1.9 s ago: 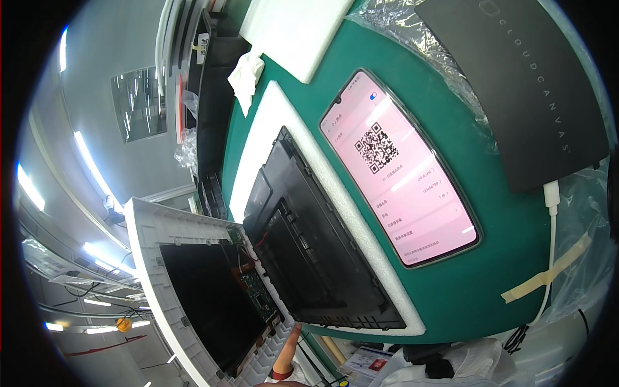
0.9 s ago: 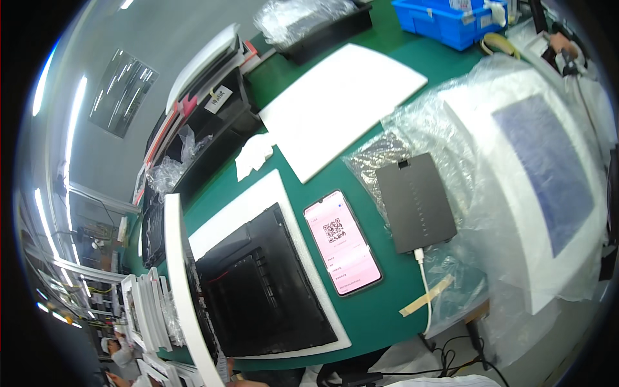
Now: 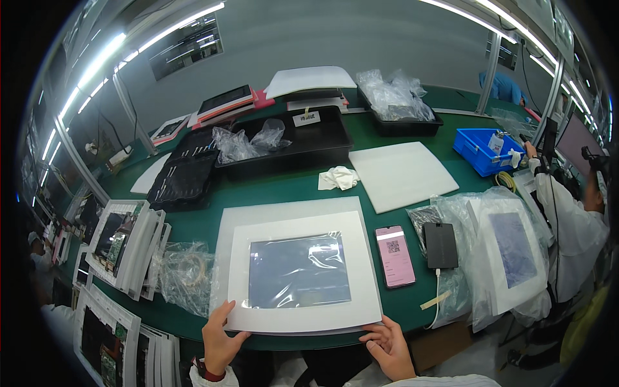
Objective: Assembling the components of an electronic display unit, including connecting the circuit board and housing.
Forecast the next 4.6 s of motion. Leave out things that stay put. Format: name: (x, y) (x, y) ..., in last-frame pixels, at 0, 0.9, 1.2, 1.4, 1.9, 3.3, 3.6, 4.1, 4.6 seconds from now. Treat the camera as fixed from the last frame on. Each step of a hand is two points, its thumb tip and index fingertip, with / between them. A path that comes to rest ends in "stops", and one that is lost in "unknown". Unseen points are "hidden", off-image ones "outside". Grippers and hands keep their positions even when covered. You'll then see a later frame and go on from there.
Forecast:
white display frame with film-covered screen: (300, 273) (301, 272) (301, 272) (302, 271) (299, 271) (332, 232) (397, 173) (424, 160) (418, 171)
left hand: (249, 333)/(233, 303) (228, 315)/(217, 288) (226, 315)/(215, 287) (232, 315)/(222, 290) (235, 284)/(241, 293) (263, 278)/(263, 260) (295, 283)/(292, 255) (284, 319)/(286, 307) (287, 326)/(288, 315)
right hand: (369, 341)/(379, 316) (381, 316)/(384, 304) (380, 315)/(383, 303) (381, 314)/(385, 303) (379, 311)/(383, 305) (365, 285)/(363, 269) (431, 209)/(434, 198) (445, 177)/(446, 174) (438, 184)/(437, 182)

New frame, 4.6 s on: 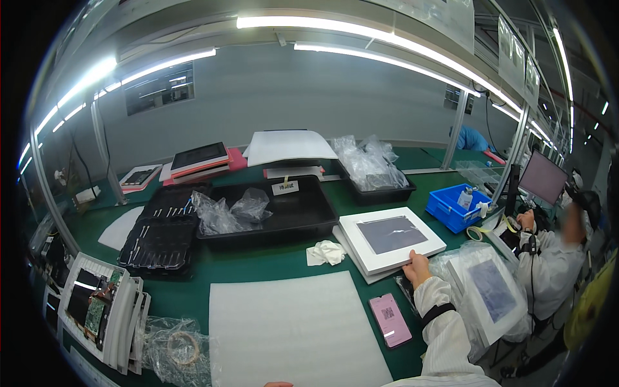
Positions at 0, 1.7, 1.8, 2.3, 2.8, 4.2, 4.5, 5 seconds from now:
left hand: outside/(292, 386) (119, 309)/(114, 307) (117, 307)/(113, 303) unknown
right hand: (413, 246)/(410, 244) (343, 375)/(340, 363) (343, 376)/(339, 364) (346, 367)/(343, 356) (347, 365)/(343, 354) (344, 368)/(341, 358) (348, 370)/(341, 363) (396, 354)/(379, 351)

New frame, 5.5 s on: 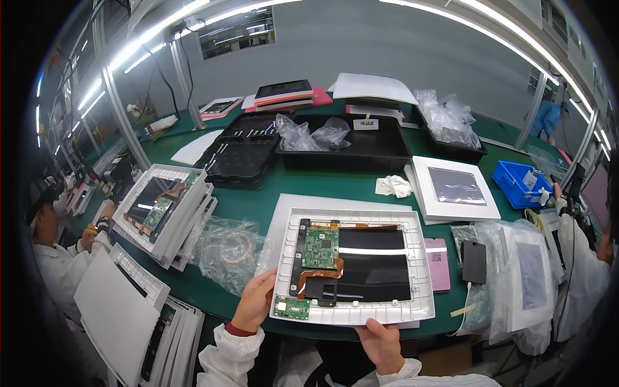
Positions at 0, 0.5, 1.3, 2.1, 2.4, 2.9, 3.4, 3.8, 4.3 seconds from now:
open white display housing with green circuit boards: (353, 265) (350, 270) (345, 255) stops
left hand: (275, 274)/(287, 268) (257, 269)/(274, 264) (296, 308)/(292, 287) (219, 155)/(216, 153) (207, 169)/(203, 169) (202, 172)/(198, 172) (200, 172)/(197, 172) (211, 158)/(208, 160) (235, 164)/(231, 161)
right hand: (370, 319)/(373, 298) (382, 326)/(387, 302) (405, 292)/(410, 276) (396, 338)/(403, 329) (420, 322)/(421, 319) (421, 323)/(421, 322) (420, 340)/(419, 337) (417, 321)/(416, 317) (405, 313)/(404, 310)

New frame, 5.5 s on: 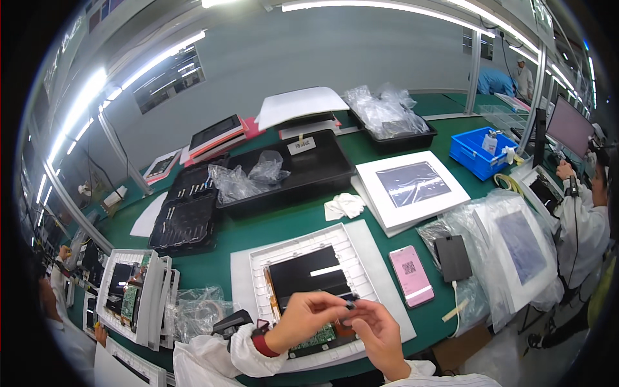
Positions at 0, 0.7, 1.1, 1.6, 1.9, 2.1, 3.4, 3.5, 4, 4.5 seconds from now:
short flat ribbon cable with blue tips: (350, 306) (341, 340) (365, 346) (371, 350) (354, 340) (345, 350) outside (347, 384) (388, 305) (382, 316)
short flat ribbon cable with blue tips: hidden (324, 313) (209, 226) (199, 234) stops
left hand: (341, 308)/(344, 303) (318, 309)/(321, 308) (200, 227)/(202, 225) (188, 234)/(183, 230) (226, 330)/(216, 324) (314, 361)/(312, 347) outside outside (273, 322)/(259, 308) (266, 328)/(261, 316)
right hand: (356, 320)/(356, 307) (350, 329)/(350, 326) (382, 332)/(379, 324) (383, 335)/(386, 324) (367, 334)/(369, 322) (362, 341)/(365, 328) outside (356, 382)/(353, 380) (393, 309)/(395, 306) (387, 318)/(389, 316)

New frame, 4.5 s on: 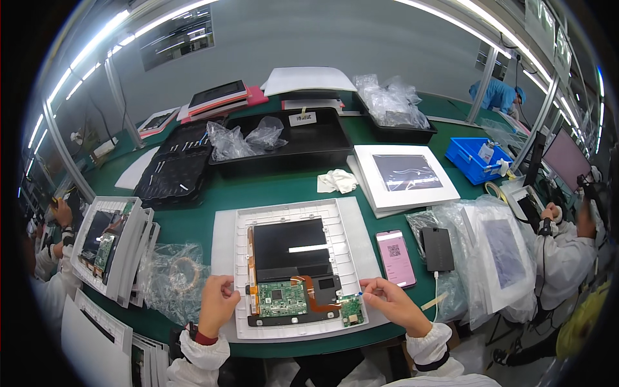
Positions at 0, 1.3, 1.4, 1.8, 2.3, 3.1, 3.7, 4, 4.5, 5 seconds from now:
short flat ribbon cable with blue tips: (360, 293) (353, 298) (351, 298) (355, 297) (335, 296) (314, 286) stops
left hand: (238, 294)/(235, 281) (290, 283)/(281, 279) (287, 282)/(278, 282) (292, 283)/(284, 289) (287, 287)/(282, 284) (232, 319)/(231, 315) stops
right hand: (364, 295)/(366, 295) (359, 301)/(360, 299) (359, 301)/(359, 299) (360, 300)/(363, 299) (345, 297)/(349, 294) (321, 285)/(324, 284) stops

